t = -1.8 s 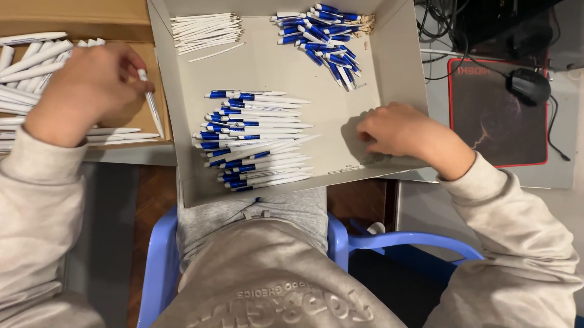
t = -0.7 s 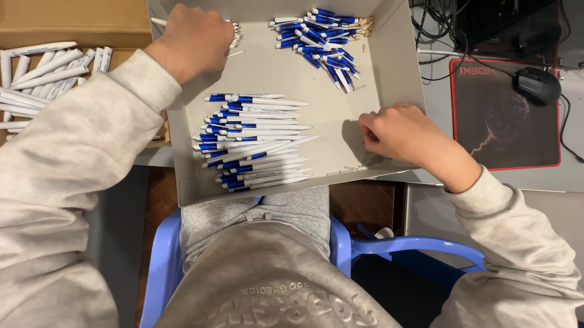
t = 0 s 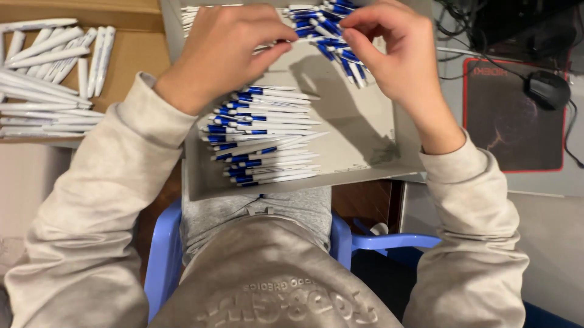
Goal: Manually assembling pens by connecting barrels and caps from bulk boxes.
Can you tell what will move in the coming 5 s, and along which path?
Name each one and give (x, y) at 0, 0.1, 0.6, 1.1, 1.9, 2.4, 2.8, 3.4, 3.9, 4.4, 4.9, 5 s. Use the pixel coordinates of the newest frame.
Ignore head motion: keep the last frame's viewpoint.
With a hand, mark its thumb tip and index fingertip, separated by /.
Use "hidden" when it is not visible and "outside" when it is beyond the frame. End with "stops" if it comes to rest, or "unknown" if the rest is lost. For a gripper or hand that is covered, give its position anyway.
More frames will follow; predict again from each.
white pen barrel: hidden hidden hidden hidden (287, 70) (287, 64) (292, 64) (288, 51) (300, 55) (292, 47) (289, 42) (288, 42)
thin white ink refill: (297, 41) (300, 42) (302, 45) (303, 44) (310, 60) (309, 56) (311, 57) (351, 21) (341, 25) hidden hidden hidden
small metal spring: hidden (338, 35) (326, 46) (328, 45) hidden hidden hidden (330, 37) hidden hidden hidden hidden
left hand: (290, 41)/(294, 39) (289, 40)/(289, 42) (289, 39)/(288, 46) (287, 38)/(287, 45) (292, 51)/(292, 61) (286, 55)/(297, 58) (302, 52)/(309, 48) (308, 56)/(322, 12) (307, 63)/(333, 5) (301, 49)/(315, 39) (298, 45)/(310, 38) (297, 49)/(309, 41)
right hand: (346, 31)/(344, 27) (345, 32)/(342, 28) (334, 45)/(331, 42) (334, 43)/(334, 39) (317, 57)/(317, 76) (318, 57)/(315, 74) (318, 52)/(310, 68) (345, 26)/(335, 25) (324, 45)/(312, 35) (367, 68)/(365, 72) (356, 82)/(368, 84) (364, 82)/(366, 88)

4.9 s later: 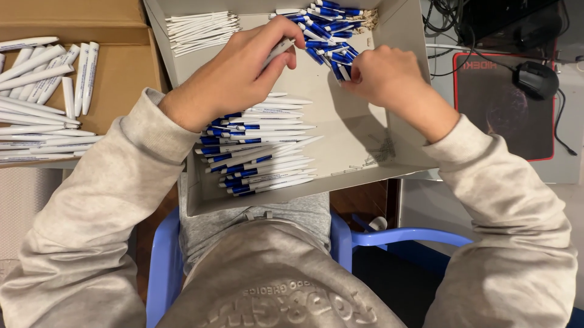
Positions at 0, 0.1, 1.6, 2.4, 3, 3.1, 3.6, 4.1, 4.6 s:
white pen barrel: (276, 53) (275, 53) (258, 43) (252, 40) (267, 55) (268, 56) (269, 58) (270, 59) (273, 63)
blue pen cap with white clip: (347, 75) (347, 73) (286, 31) (277, 24) (292, 43) (293, 44) (295, 45) (297, 48) (297, 52)
left hand: (285, 56)/(297, 48) (284, 59)/(296, 51) (286, 42)/(288, 31) (281, 34)/(281, 20) (293, 56)/(291, 49) (292, 59)/(287, 53) (293, 60)/(277, 68) (292, 62)/(285, 65) (291, 66)/(279, 74)
right hand: (346, 83)/(358, 84) (355, 84)/(357, 89) (378, 10)/(389, 23) (390, 45)/(375, 44) (309, 29)/(310, 20) (309, 32)/(305, 25) (308, 36)/(302, 30) (313, 40)/(305, 33) (302, 51)/(305, 44)

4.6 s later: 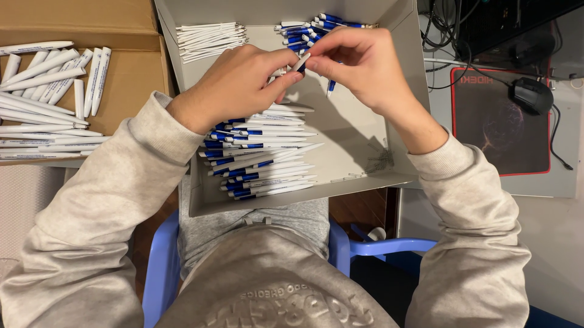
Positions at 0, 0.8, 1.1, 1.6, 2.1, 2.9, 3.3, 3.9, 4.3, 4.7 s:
white pen barrel: (278, 72) (275, 67) (274, 54) (271, 53) (276, 55) (274, 52) (279, 55) stops
blue pen cap with white clip: (301, 63) (301, 55) (329, 32) (319, 45) (320, 49) (316, 47) (313, 53) (319, 49) stops
left hand: (296, 76)/(284, 82) (297, 69)/(286, 87) (292, 61)/(308, 28) (293, 54)/(289, 44) (296, 59)/(292, 52) (296, 52)/(291, 49) (297, 58)/(294, 51) (299, 59)/(294, 55) (295, 55)/(295, 54) (297, 63)/(294, 51)
right hand: (306, 62)/(309, 55) (302, 65)/(294, 51) (333, 30)/(324, 30) (320, 47)/(318, 38) (315, 53)/(314, 43) (320, 52)/(317, 44) (321, 40)/(324, 75) (318, 56)/(318, 45) (317, 56)/(319, 45) (315, 63)/(320, 48)

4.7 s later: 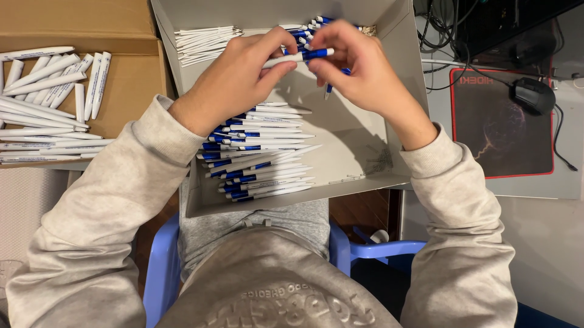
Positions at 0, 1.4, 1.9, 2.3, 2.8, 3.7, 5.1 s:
white pen barrel: (276, 61) (276, 60) (280, 57) (273, 71) (276, 68) (279, 108) (279, 108)
blue pen cap with white clip: (316, 54) (319, 43) (311, 25) (307, 32) (315, 28) (243, 104) (243, 104)
left hand: (294, 65)/(290, 54) (287, 65)/(293, 47) (292, 63)/(295, 46) (292, 77)/(292, 43) (299, 82)/(295, 39) (186, 58)/(167, 31) (190, 22)/(175, 47)
right hand: (311, 65)/(316, 50) (318, 52)/(317, 34) (330, 37)/(323, 12) (323, 43)/(316, 18) (328, 33)/(323, 17) (320, 56)/(328, 46) (388, 47)/(379, 41)

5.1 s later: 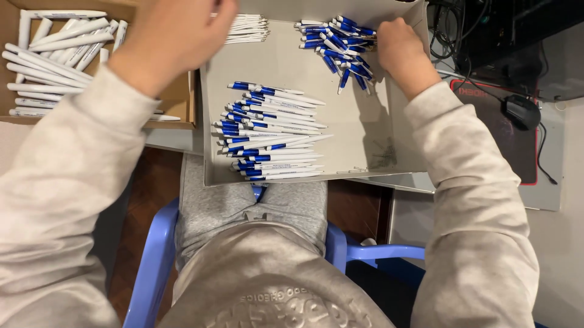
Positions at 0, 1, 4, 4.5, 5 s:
white pen barrel: (213, 15) (348, 57) hidden hidden hidden
left hand: (234, 0)/(217, 21) (335, 60)/(335, 53) unknown
right hand: (396, 55)/(388, 49) (397, 42)/(389, 34) unknown

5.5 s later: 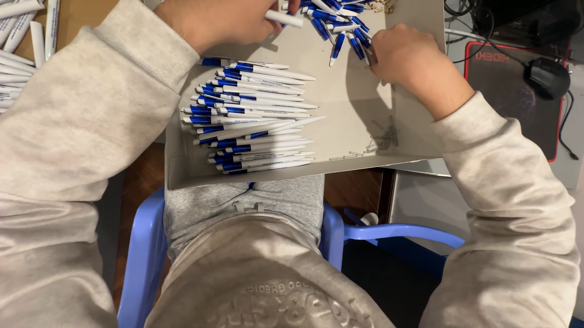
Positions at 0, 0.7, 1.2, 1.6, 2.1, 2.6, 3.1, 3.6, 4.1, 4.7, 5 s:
white pen barrel: (283, 18) (282, 40) (256, 18) (234, 1) (233, 1) outside outside outside outside outside outside
blue pen cap with white clip: (284, 22) (281, 33) (278, 41) stops
left hand: (277, 25)/(291, 19) (271, 41)/(274, 32) unknown
right hand: (381, 63)/(387, 59) (384, 64)/(389, 63) (363, 23)/(360, 12) (335, 10)/(332, 8) (337, 2)/(332, 7) (341, 0)/(334, 7) outside outside outside outside outside/(323, 11)

